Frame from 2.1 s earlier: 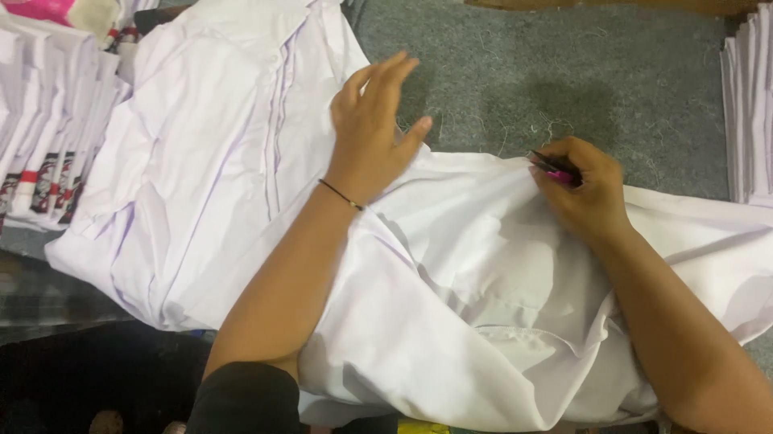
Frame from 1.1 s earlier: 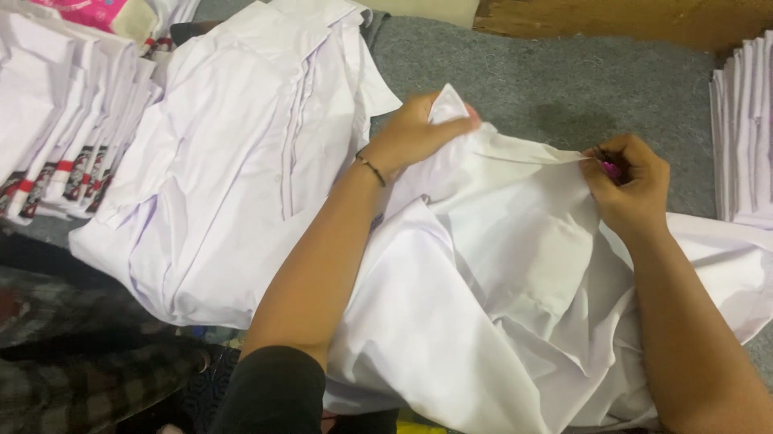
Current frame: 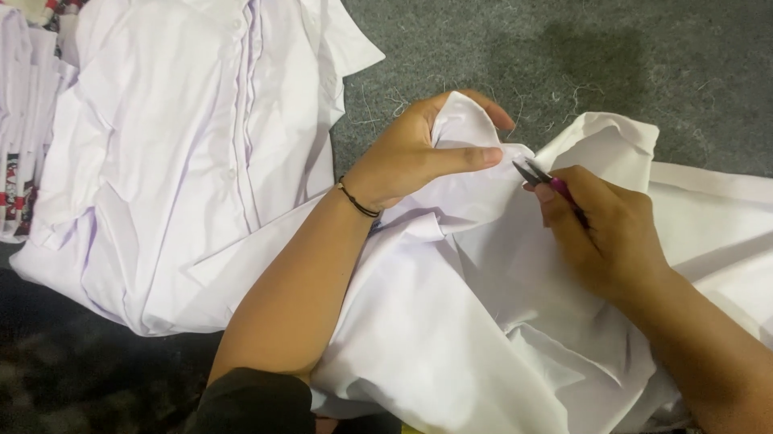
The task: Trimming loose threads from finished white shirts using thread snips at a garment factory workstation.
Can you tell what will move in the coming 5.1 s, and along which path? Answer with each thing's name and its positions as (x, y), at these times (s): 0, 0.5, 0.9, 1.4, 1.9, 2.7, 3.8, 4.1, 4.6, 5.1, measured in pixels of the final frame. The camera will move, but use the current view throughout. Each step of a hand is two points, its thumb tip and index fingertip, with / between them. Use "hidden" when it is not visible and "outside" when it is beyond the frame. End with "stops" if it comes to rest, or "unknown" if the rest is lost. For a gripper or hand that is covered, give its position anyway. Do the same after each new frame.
pink-handled thread snips: (556, 188) (556, 185) (557, 178) (555, 178) (554, 177) (555, 186) (561, 183) (560, 176) (554, 183) (568, 201)
left hand: (500, 156)/(504, 128) (504, 160)/(504, 137) (512, 156)/(512, 142) (510, 150)/(505, 134) (506, 157)/(505, 130) (506, 177)/(510, 144) (509, 173)/(516, 130) (512, 167)/(505, 138) (514, 165)/(504, 137) (505, 158)/(494, 128)
right hand: (553, 193)/(544, 201) (551, 189)/(534, 201) (551, 186)/(534, 198) (547, 181)/(532, 190) (547, 183)/(530, 183) (560, 165)/(548, 212) (529, 174)/(532, 172) (520, 176)/(529, 169) (522, 173)/(532, 185) (537, 187)/(539, 197)

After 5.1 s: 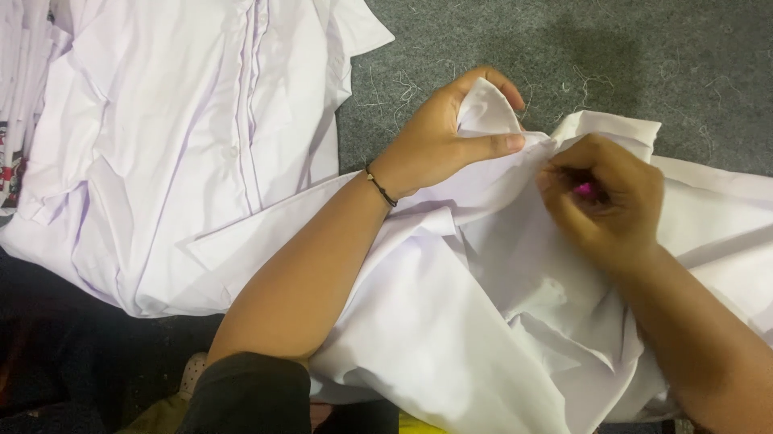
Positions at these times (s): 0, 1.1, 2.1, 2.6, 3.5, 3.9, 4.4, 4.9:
pink-handled thread snips: (582, 188) (561, 191) (583, 179) (576, 183) (561, 188) (560, 191) (606, 182) (600, 181)
left hand: (523, 141)/(512, 111) (510, 174)/(515, 162) (518, 174)/(517, 155) (522, 174)/(515, 156) (519, 178)/(517, 158) (521, 178)/(518, 159) (518, 154)/(516, 138) (521, 154)/(518, 138)
right hand: (551, 173)/(553, 184) (537, 196)/(543, 173) (557, 182)/(573, 160) (553, 182)/(565, 165) (548, 182)/(559, 175) (549, 186)/(554, 180) (549, 199)/(576, 156) (569, 161)/(552, 163)

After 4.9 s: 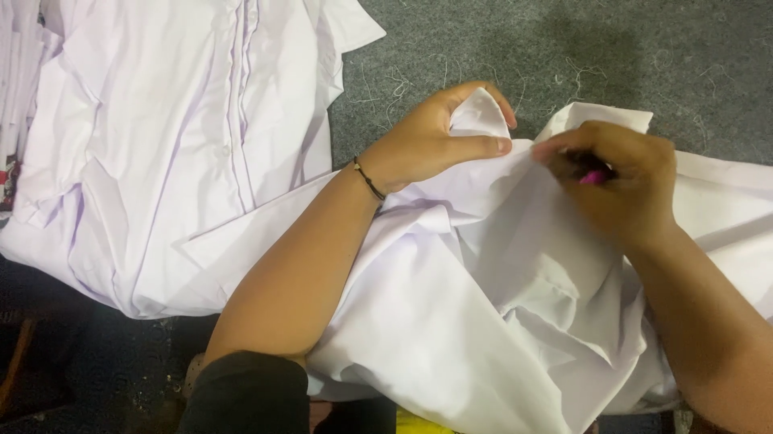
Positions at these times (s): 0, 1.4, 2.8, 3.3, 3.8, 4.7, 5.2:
pink-handled thread snips: (589, 172) (562, 150) (553, 147) (541, 141) (539, 145) (538, 152) (541, 153)
white shirt: (502, 271) (501, 272) (493, 268) (489, 260) stops
left hand: (508, 146)/(505, 131) (502, 152)/(529, 115) (496, 144)/(475, 141) (491, 118)/(463, 129) (489, 119)/(496, 113) (489, 122)/(491, 118) (493, 129)/(494, 126)
right hand: (559, 153)/(541, 155) (523, 155)/(540, 158) (523, 146)/(537, 154) (538, 151)/(539, 150) (537, 150)/(537, 161) (546, 142)/(533, 163) (554, 140)/(517, 151)

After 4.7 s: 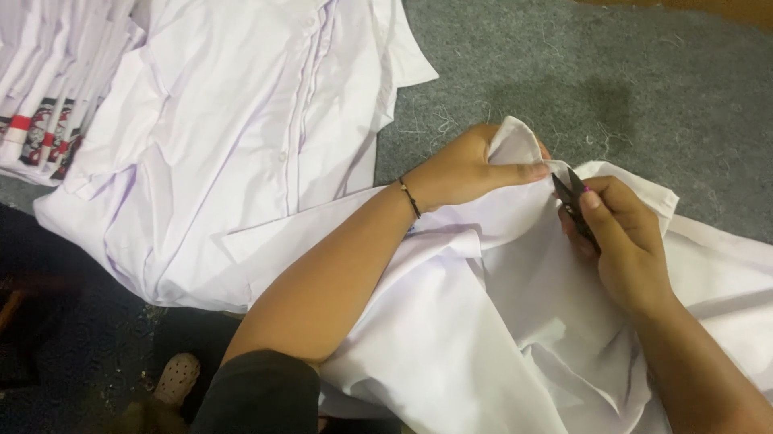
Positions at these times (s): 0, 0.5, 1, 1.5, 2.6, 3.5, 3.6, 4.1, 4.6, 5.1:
pink-handled thread snips: (580, 203) (582, 204) (587, 201) (597, 212) (593, 213) (593, 216) (593, 216) (588, 220) (596, 216) (596, 212)
left hand: (546, 170)/(543, 166) (547, 176)/(545, 174) (545, 178)/(544, 176) (548, 181)/(547, 176) (553, 184)/(547, 181) (551, 190)/(548, 189) (551, 191)/(546, 191) (552, 193)/(546, 196) (548, 194)/(546, 195) (549, 194)/(525, 196)
right hand: (589, 195)/(574, 211) (597, 194)/(558, 199) (605, 204)/(577, 199) (588, 212)/(588, 191) (584, 209)/(585, 196) (585, 214)/(588, 205) (584, 214)/(587, 205) (581, 214)/(582, 203) (585, 211)/(588, 200) (583, 203)/(592, 195)

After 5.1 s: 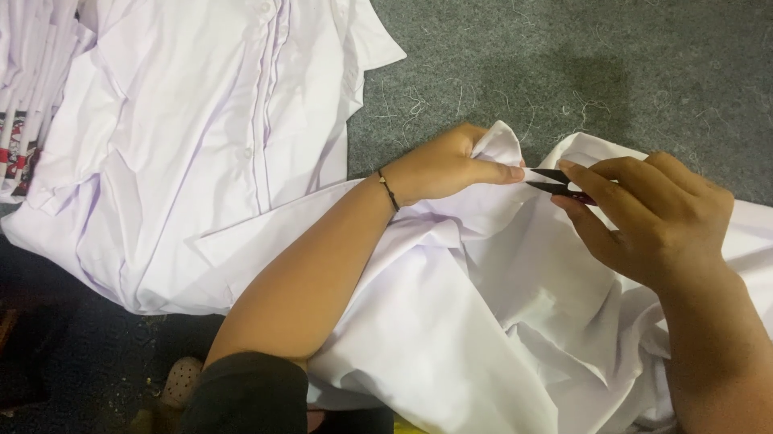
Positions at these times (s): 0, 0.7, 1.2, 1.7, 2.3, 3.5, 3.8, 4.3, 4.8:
left hand: (523, 173)/(499, 176) (522, 174)/(512, 180) (519, 178)/(528, 175) (522, 172)/(519, 177) (520, 171)/(513, 182) (515, 179)/(493, 174) (514, 177)/(499, 172) (517, 156)/(523, 154) (517, 155)/(517, 155)

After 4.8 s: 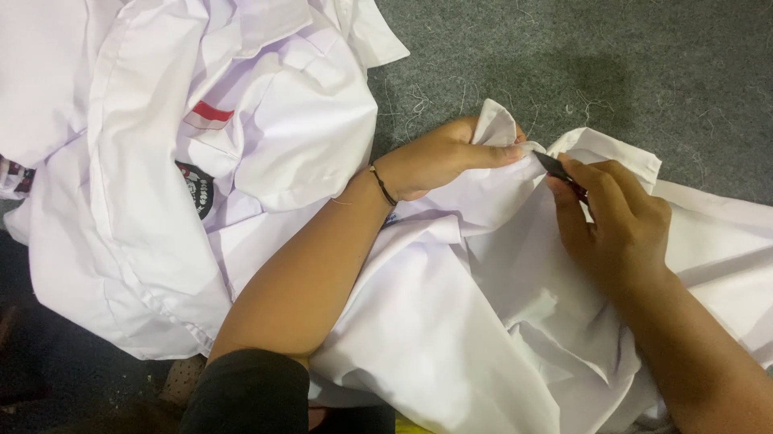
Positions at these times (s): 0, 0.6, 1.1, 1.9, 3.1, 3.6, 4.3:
pink-handled thread snips: (570, 180) (605, 188) (586, 185) (562, 194) (563, 183) stops
left hand: (520, 153)/(520, 152) (529, 161)/(527, 161) (534, 164)/(531, 168) (533, 162)/(527, 162) (519, 153)/(487, 160) (518, 153)/(486, 155) (517, 149)/(478, 154)
right hand: (559, 177)/(565, 163) (551, 179)/(564, 175) (541, 178)/(547, 166) (539, 180)/(543, 186) (551, 182)/(565, 173) stops

